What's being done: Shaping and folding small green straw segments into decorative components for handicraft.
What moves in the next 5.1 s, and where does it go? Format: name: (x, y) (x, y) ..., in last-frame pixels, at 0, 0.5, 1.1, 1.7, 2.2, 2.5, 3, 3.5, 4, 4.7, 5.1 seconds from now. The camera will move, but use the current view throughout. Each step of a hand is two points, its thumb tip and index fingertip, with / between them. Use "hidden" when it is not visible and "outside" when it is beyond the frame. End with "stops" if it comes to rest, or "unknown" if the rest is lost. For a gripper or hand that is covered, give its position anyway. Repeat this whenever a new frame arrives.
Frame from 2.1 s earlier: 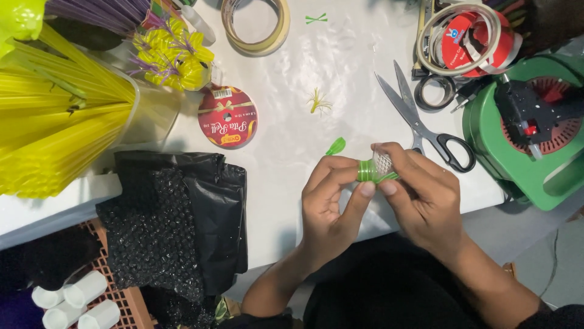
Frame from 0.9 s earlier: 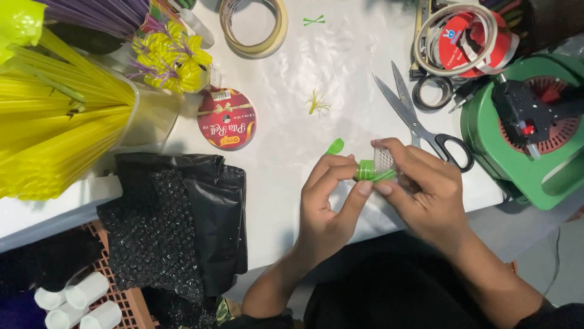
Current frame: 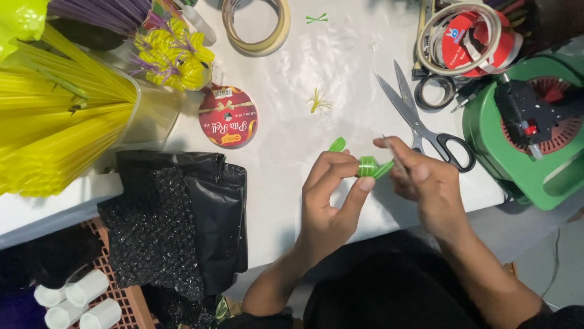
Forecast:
folded green straw piece: (372, 168) (374, 173) (359, 155) (363, 155) (366, 155) (365, 153) (371, 152) (371, 156) (366, 159) stops
clear plastic stencil ruler: (396, 161) (382, 168) (402, 127) (367, 126) stops
left hand: (366, 178)/(370, 177) (372, 181)/(380, 180) (354, 165)/(357, 160) (358, 165)/(360, 159) (360, 166)/(361, 156) (355, 163)/(358, 154) (357, 163)/(361, 152) (365, 171)/(364, 163) (365, 173)/(361, 164) (362, 169)/(358, 159) (365, 168)/(361, 159)
right hand: (417, 162)/(379, 148) (384, 177)/(368, 168) (410, 140)/(412, 107) (371, 165)/(375, 156) (375, 160)/(380, 153) (371, 160)/(376, 153) (383, 157)/(382, 133) (382, 152)/(376, 131) (377, 154)/(374, 135) (379, 153)/(373, 140) (381, 147)/(378, 127)

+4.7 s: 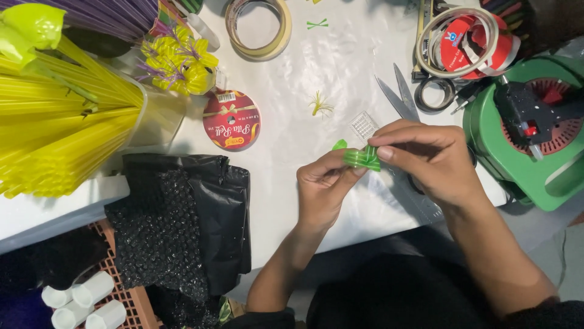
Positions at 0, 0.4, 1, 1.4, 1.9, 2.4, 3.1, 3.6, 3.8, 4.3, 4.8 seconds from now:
folded green straw piece: (364, 159) (367, 155) (365, 159) (365, 157) (356, 156) (361, 158) (313, 148) (330, 160) (336, 164) (344, 170) (345, 171)
small green straw petal: (339, 144) (339, 144) (339, 144) (339, 144) hidden hidden hidden hidden hidden (391, 182) (397, 181)
left hand: (363, 169)/(359, 159) (366, 169)/(362, 160) (366, 170)/(361, 159) (364, 169)/(358, 155) (357, 169)/(346, 147) (360, 171)/(348, 148) (321, 156)/(298, 135) (337, 170)/(317, 156) (341, 174)/(331, 168) (345, 182)/(332, 172) (344, 182)/(332, 174)
right hand: (379, 154)/(373, 140) (381, 148)/(379, 128) (374, 151)/(372, 137) (382, 145)/(372, 131) (392, 143)/(385, 138) (399, 139)/(387, 138) (341, 159)/(335, 155) (367, 166)/(360, 153) (365, 167)/(361, 160) (372, 177)/(381, 174) (367, 183)/(379, 175)

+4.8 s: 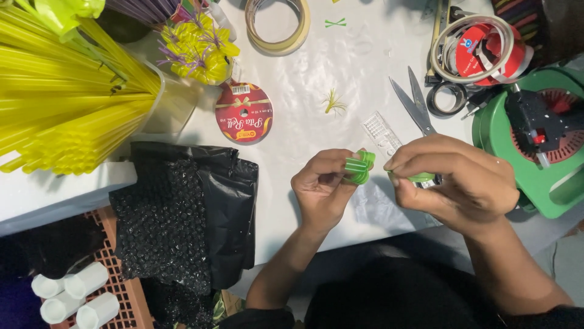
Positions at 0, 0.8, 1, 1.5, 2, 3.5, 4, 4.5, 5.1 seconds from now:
folded green straw piece: (360, 167) (354, 158) (373, 152) (375, 158) stops
small green straw petal: (416, 177) (385, 170) (406, 170) (440, 196) (475, 196) (530, 208) (505, 209) (479, 204) (470, 188)
left hand: (358, 179)/(347, 170) (356, 168)/(346, 161) (359, 159)/(372, 155) (396, 195)/(396, 176) (437, 202)/(437, 203) (495, 224)/(483, 227) (460, 217)/(421, 239) (449, 209)/(414, 244) (446, 196)/(431, 233)
right hand: (387, 178)/(400, 170) (378, 178)/(393, 172) (396, 191)/(411, 169) (437, 205)/(432, 188) (486, 198)/(457, 196) (509, 222)/(480, 213) (479, 224)/(484, 187) (446, 212)/(454, 196) (441, 193)/(440, 188)

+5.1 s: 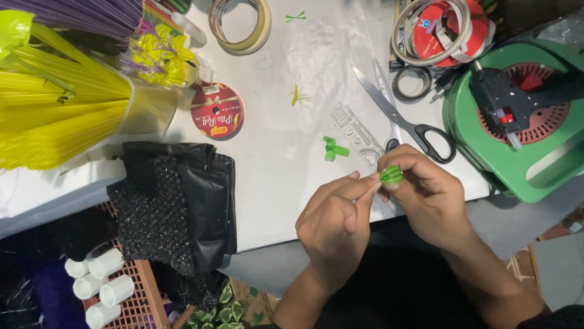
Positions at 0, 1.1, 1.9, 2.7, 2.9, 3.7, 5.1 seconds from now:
folded green straw piece: (334, 149) (338, 149) (344, 186) (368, 199) (371, 201) (370, 196) (377, 208)
small green straw petal: (391, 175) (386, 150) (393, 179) (390, 196) (395, 198) (391, 200) hidden
left hand: (376, 183)/(355, 219) (326, 153)/(335, 150) (358, 193)/(342, 183) (372, 202)/(362, 198) (374, 203)/(367, 201) (377, 195)/(366, 194) (377, 199)/(371, 210)
right hand: (386, 181)/(384, 176) (388, 150)/(378, 154) (390, 173)/(387, 180) (384, 191)/(385, 190) (385, 190)/(389, 190) (375, 197)/(395, 189) (403, 224)/(390, 201)

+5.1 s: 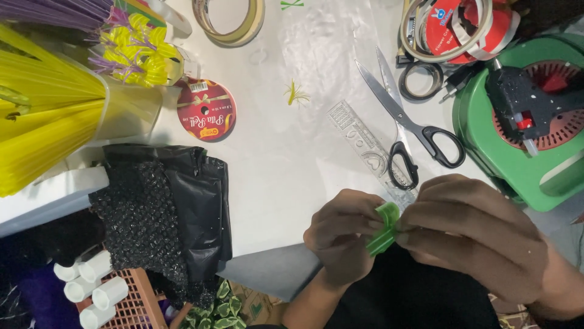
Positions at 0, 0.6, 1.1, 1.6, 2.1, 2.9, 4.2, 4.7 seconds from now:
folded green straw piece: (383, 228) (382, 226) (377, 224) (384, 225) (389, 227) (378, 218) (374, 208) (374, 208)
left hand: (383, 217)/(377, 230) (379, 221)/(376, 229) (374, 214)/(372, 223) (384, 225)/(381, 227) (386, 218)/(382, 228) (385, 213)/(372, 213) (381, 208)/(366, 213) (378, 212)/(373, 219)
right hand: (415, 255)/(401, 228) (433, 269)/(395, 223) (419, 233)/(395, 212) (424, 238)/(398, 216) (432, 251)/(410, 220) (401, 221)/(399, 216) (396, 227)/(392, 203) (404, 217)/(390, 203)

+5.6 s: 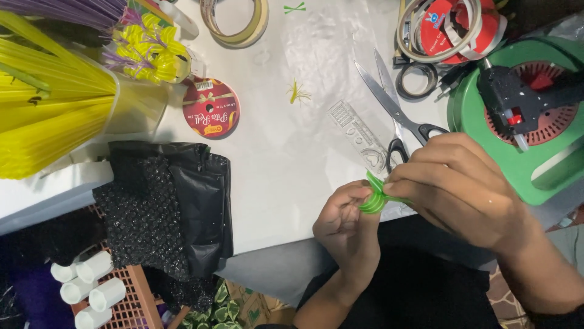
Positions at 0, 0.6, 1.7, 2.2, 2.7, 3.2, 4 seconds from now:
folded green straw piece: (373, 196) (372, 196) (375, 206) (374, 204) (366, 208) (357, 202) (371, 203)
small green straw petal: (398, 199) hidden (392, 212) hidden hidden hidden hidden
left hand: (376, 198)/(371, 192) (377, 200)/(372, 197) (373, 210)/(367, 208) (373, 208)/(368, 205) (367, 206)/(362, 197) (364, 200)/(361, 190) (376, 198)/(370, 200)
right hand: (398, 190)/(389, 185) (392, 195)/(381, 189) (394, 203)/(389, 187) (390, 196)/(390, 187) (392, 214)/(387, 209) (389, 199)/(381, 199) (389, 205)/(390, 197)

